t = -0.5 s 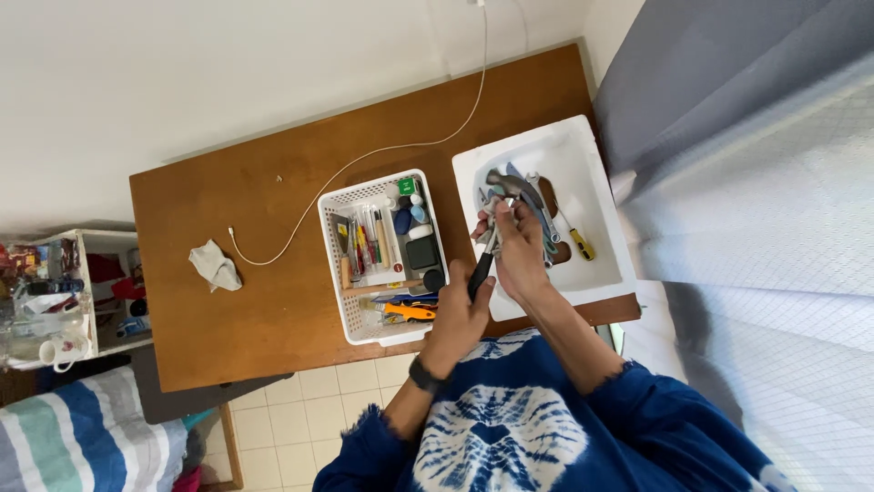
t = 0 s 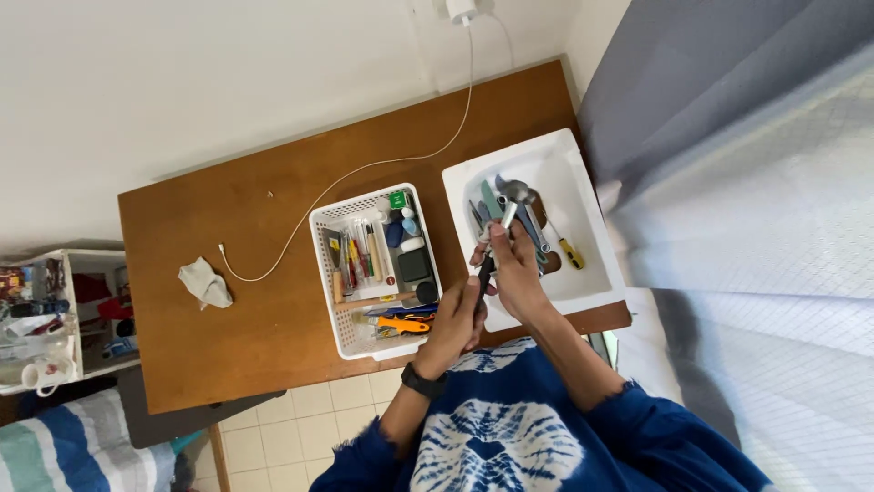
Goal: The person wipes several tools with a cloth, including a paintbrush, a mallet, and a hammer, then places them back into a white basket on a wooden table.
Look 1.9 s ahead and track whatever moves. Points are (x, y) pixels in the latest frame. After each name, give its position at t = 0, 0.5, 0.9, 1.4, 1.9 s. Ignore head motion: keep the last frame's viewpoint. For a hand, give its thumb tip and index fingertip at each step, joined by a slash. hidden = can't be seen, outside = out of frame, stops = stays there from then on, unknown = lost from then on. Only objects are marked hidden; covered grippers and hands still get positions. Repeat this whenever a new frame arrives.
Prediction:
claw hammer with black grip: (497, 243) (487, 258) (461, 263) (481, 266) (498, 275)
small gray wiping cloth: (486, 239) (473, 267) (478, 311) (541, 247) (516, 257)
left hand: (475, 277)/(493, 294) (454, 245)/(474, 237) (456, 228)/(467, 226) (488, 254)/(501, 257) (506, 283)/(510, 297)
right hand: (496, 224)/(486, 230) (480, 254)/(474, 257) (469, 316)/(465, 309) (535, 251)/(524, 225) (513, 230)/(513, 255)

